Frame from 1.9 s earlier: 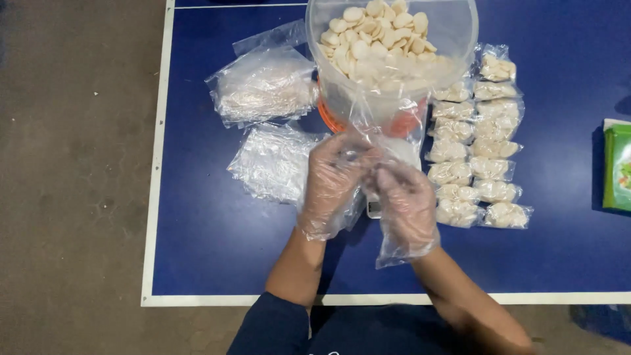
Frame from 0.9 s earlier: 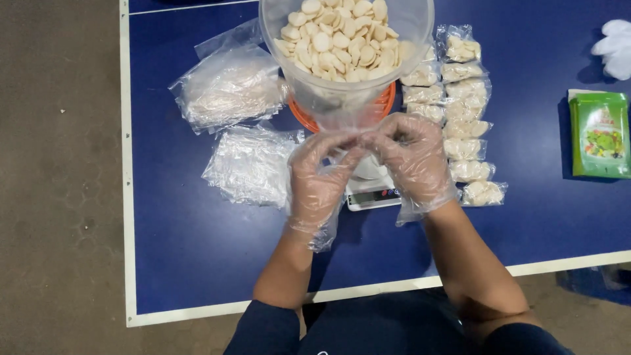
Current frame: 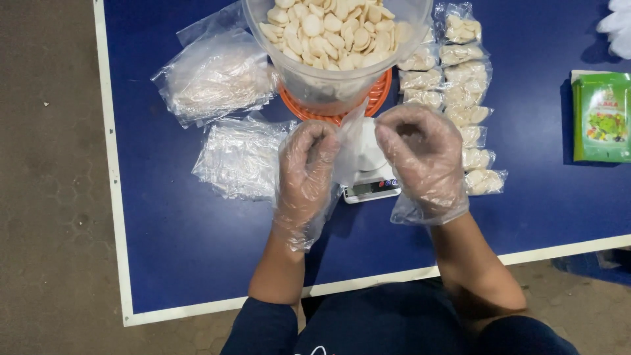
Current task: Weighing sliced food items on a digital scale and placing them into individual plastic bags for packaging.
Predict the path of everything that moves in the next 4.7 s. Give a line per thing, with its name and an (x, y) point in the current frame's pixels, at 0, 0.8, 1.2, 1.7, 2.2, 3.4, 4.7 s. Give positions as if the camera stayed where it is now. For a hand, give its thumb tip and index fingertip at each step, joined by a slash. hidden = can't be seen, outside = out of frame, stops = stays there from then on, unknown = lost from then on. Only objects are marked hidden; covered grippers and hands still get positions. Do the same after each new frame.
small clear plastic bag: (350, 146) (345, 194) (340, 171) (347, 168) (332, 167) (338, 182) (335, 221)
left hand: (333, 134)/(337, 144) (324, 140)/(350, 146) (342, 142)/(343, 144) (318, 134)/(337, 127) (333, 143)/(326, 137) (354, 169)/(348, 169) (348, 163)/(345, 173)
right hand: (383, 128)/(376, 125) (358, 140)/(362, 137) (363, 140)/(380, 109) (370, 130)/(379, 91) (336, 164)/(352, 134) (366, 167)/(359, 171) (357, 186)/(370, 209)

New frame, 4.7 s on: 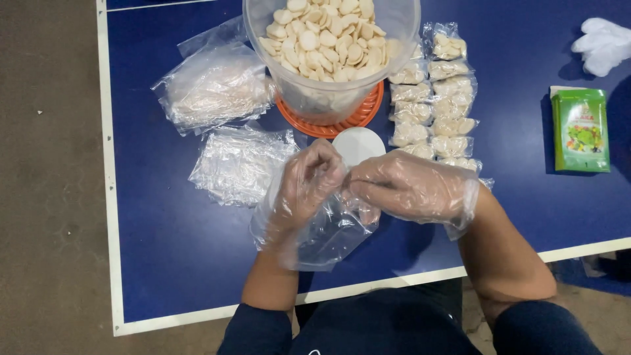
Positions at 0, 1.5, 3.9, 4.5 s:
small clear plastic bag: (330, 222) (312, 158) (308, 143) (309, 142)
left hand: (342, 166)/(340, 177) (340, 156)/(325, 136) (325, 131)/(322, 128) (330, 140)/(306, 122)
right hand: (351, 189)/(363, 211) (415, 99)/(407, 93) (294, 65)/(259, 43) unknown

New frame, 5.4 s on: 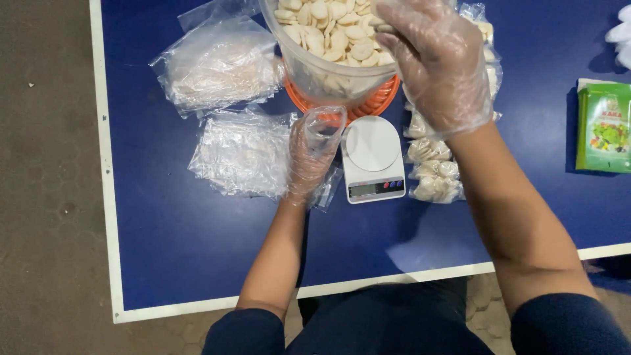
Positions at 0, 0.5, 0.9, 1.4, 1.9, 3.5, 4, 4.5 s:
pale round food slice: (379, 24) (321, 143) (321, 137) (320, 137) (318, 135) (321, 135) (319, 135) hidden
pale round food slice: hidden hidden hidden hidden hidden hidden (333, 90) (319, 136)
left hand: (349, 129)/(321, 108) (344, 135)/(322, 117) (342, 129)/(321, 115) (338, 129)/(322, 114) (336, 132)/(314, 112) (343, 131)/(317, 114) stops
right hand: (378, 30)/(379, 14) (335, 121)/(325, 93) (361, 31)/outside (360, 15)/(347, 2) (352, 22)/(346, 33) unknown

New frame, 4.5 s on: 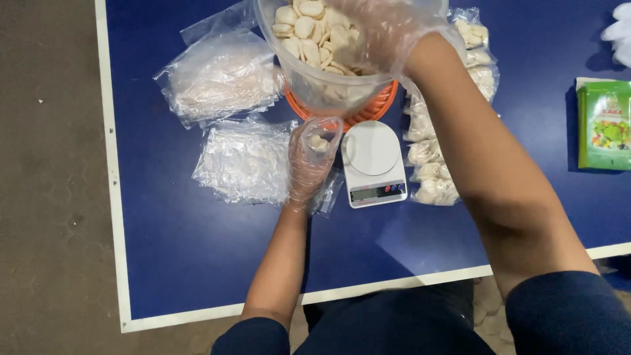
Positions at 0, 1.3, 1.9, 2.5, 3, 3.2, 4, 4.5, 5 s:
pale round food slice: hidden hidden hidden (326, 14) (325, 121) (320, 133) (317, 133) hidden hidden
pale round food slice: hidden hidden hidden hidden hidden hidden hidden (346, 26) (324, 129)
right hand: (339, 57)/(330, 0) (344, 76)/(319, 52) (333, 59)/(335, 56) (330, 13)/(332, 13) (339, 118)/(335, 110) (361, 48)/(358, 37) (324, 70)/(314, 69) (342, 19)/(348, 18) (332, 127)/(334, 119)

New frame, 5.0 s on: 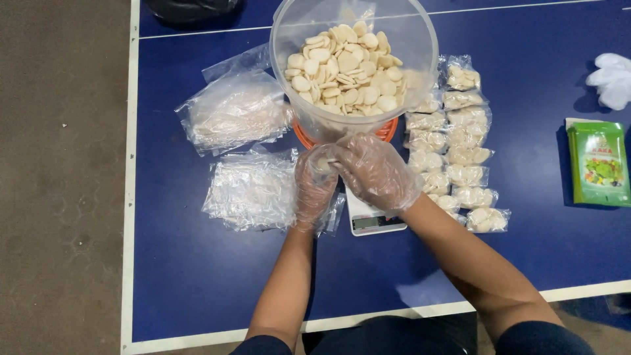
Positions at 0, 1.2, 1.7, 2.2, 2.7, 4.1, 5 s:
pale round food slice: hidden hidden hidden hidden (359, 34) (326, 164) hidden
right hand: (333, 160)/(336, 153) (347, 98)/(344, 81) (345, 96)/(342, 71) (340, 92)/(357, 80) (360, 41)/(359, 35) (354, 99)/(342, 72) (348, 75)/(351, 69)

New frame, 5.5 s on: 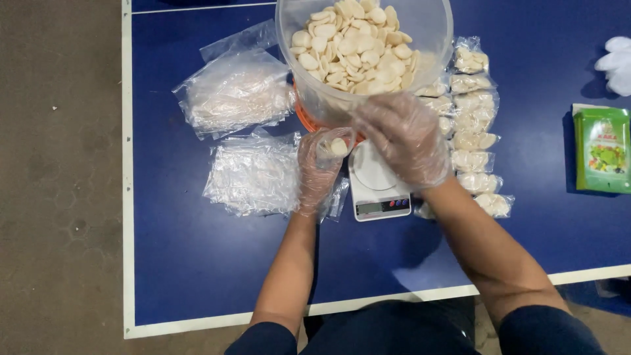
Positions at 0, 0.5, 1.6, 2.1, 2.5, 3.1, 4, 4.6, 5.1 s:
right hand: (362, 118)/(358, 106) (352, 66)/(356, 52) (381, 105)/(374, 100) (380, 49)/(375, 23) (364, 84)/(333, 58) (346, 56)/(350, 38) (340, 134)/(347, 121) (358, 91)/(328, 60) (349, 44)/(342, 30)

